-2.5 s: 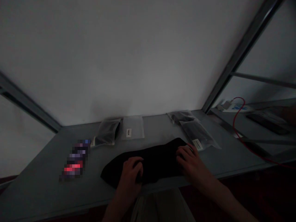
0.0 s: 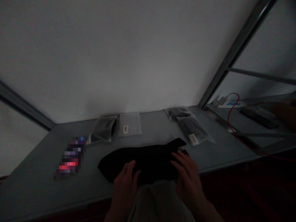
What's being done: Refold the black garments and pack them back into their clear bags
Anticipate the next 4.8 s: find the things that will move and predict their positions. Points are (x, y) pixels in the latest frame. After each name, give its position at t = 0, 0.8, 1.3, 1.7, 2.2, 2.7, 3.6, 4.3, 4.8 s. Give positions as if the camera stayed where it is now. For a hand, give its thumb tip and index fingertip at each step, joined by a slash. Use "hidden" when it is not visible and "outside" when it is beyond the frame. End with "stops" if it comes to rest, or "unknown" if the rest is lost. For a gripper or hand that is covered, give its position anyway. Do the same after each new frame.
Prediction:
left hand: (137, 169)/(137, 164) (137, 167)/(137, 166) (135, 168)/(136, 166) (131, 175)/(142, 172) (134, 177)/(141, 174) (142, 160)/(147, 153) (142, 163)/(148, 163) (141, 165)/(149, 161) (138, 159)/(149, 148)
right hand: (181, 170)/(170, 161) (179, 159)/(182, 157) (191, 160)/(183, 147) (171, 175)/(174, 162) (184, 164)/(179, 154) (176, 153)/(169, 151) (174, 155)/(173, 156) (174, 163)/(168, 148) (160, 153)/(155, 152)

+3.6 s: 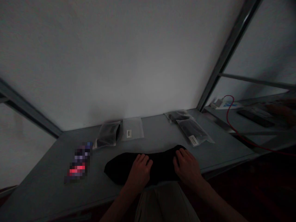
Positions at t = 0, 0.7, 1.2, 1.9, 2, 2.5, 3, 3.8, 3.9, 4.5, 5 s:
left hand: (146, 165)/(151, 165) (145, 167)/(153, 163) (142, 161)/(152, 151) (149, 158)/(153, 157) (149, 158)/(152, 159) (153, 159)/(155, 159) (151, 159)/(154, 158) (137, 173)/(149, 157) (141, 171)/(149, 157) (130, 169)/(133, 156) (119, 165)/(118, 155)
right hand: (176, 156)/(175, 157) (176, 164)/(170, 150) (162, 155)/(157, 154) (160, 153)/(158, 153) (161, 153)/(159, 154) (170, 150)/(167, 150) (171, 153)/(169, 155) (169, 172)/(174, 149) (169, 173)/(175, 149) (153, 164)/(153, 148) (152, 161)/(144, 151)

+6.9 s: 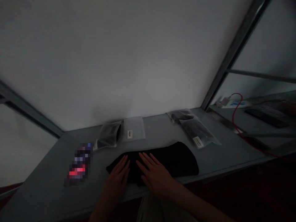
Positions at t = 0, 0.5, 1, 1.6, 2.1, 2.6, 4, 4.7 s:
black garment: (154, 164) (153, 166) (156, 166) (179, 172) (167, 153) (170, 153) (168, 154) (168, 159)
left hand: (127, 172)/(132, 161) (126, 174)/(130, 160) (132, 165)/(135, 157) (168, 153)/(171, 151) (160, 129)/(165, 129) (167, 187)/(169, 158) (159, 160)/(161, 166) (158, 167)/(152, 158)
right hand: (142, 178)/(136, 162) (149, 174)/(146, 160) (184, 190)/(177, 161) (208, 207)/(191, 191) (177, 188)/(165, 158) (198, 193)/(187, 161) (182, 158)/(178, 153) (183, 159)/(186, 149)

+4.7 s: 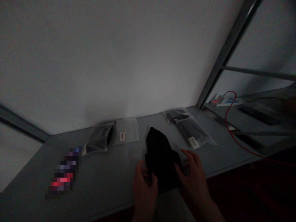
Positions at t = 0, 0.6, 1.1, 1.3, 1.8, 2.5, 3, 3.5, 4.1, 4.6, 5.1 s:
black garment: (162, 163) (162, 169) (167, 177) (161, 172) (159, 170) (160, 165) (165, 141) (152, 122) (151, 126) (152, 127) (149, 128)
left hand: (151, 172)/(145, 162) (161, 210)/(165, 174) (152, 190)/(154, 174) (149, 168)/(149, 165) (144, 166)/(143, 156) (147, 167)/(153, 154) (157, 146)/(158, 142) (138, 127)/(135, 124) (134, 133)/(134, 134) (135, 133)/(135, 132) (142, 127)/(140, 126)
right hand: (178, 162)/(180, 151) (180, 201)/(168, 167) (184, 180)/(182, 167) (170, 157)/(170, 159) (162, 151)/(169, 154) (159, 164)/(171, 139) (159, 141)/(163, 142) (153, 125)/(152, 122) (153, 129)/(152, 125) (153, 128)/(151, 125) (152, 123)/(150, 124)

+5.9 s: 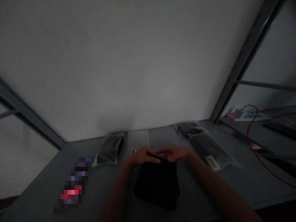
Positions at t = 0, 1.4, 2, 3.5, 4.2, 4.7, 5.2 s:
black garment: (157, 183) (164, 144) (168, 148) (161, 143) (157, 144) (157, 156) (156, 162)
clear plastic bag with label: (138, 144) (140, 142) (144, 144) (147, 140) (148, 148) (151, 171) (153, 173)
left hand: (160, 161)/(161, 161) (148, 142)/(149, 145) (152, 144)/(153, 146) (152, 150)/(151, 149) (161, 159)/(160, 161) (143, 140)/(143, 142) (143, 142)/(145, 148)
right hand: (166, 163)/(155, 156) (164, 138)/(162, 139) (165, 145)/(166, 144) (160, 139)/(164, 138) (157, 140)/(161, 140) (154, 152)/(156, 149) (153, 150)/(155, 155)

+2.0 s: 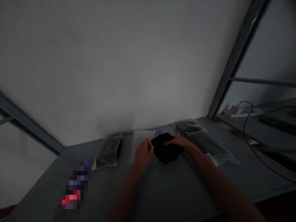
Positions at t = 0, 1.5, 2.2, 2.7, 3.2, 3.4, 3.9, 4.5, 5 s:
black garment: (166, 148) (160, 143) (156, 144) (155, 156) (155, 162) (157, 167) (158, 168) (155, 168) (151, 152)
clear plastic bag with label: (142, 146) (145, 141) (147, 149) (150, 171) (153, 173) (155, 176) (156, 174) (152, 172) (149, 152)
left hand: (150, 145)/(152, 146) (151, 150)/(149, 149) (160, 159)/(159, 161) (142, 141)/(142, 143) (142, 143)/(143, 149) (145, 143)/(148, 148) (144, 142)/(147, 146) (139, 139)/(140, 142) (141, 139)/(138, 143)
right hand: (163, 145)/(164, 143) (158, 139)/(162, 138) (156, 141)/(160, 140) (153, 152)/(154, 150) (151, 151)/(154, 155) (152, 157)/(155, 160) (151, 153)/(156, 160) (147, 154)/(149, 159) (152, 145)/(150, 145)

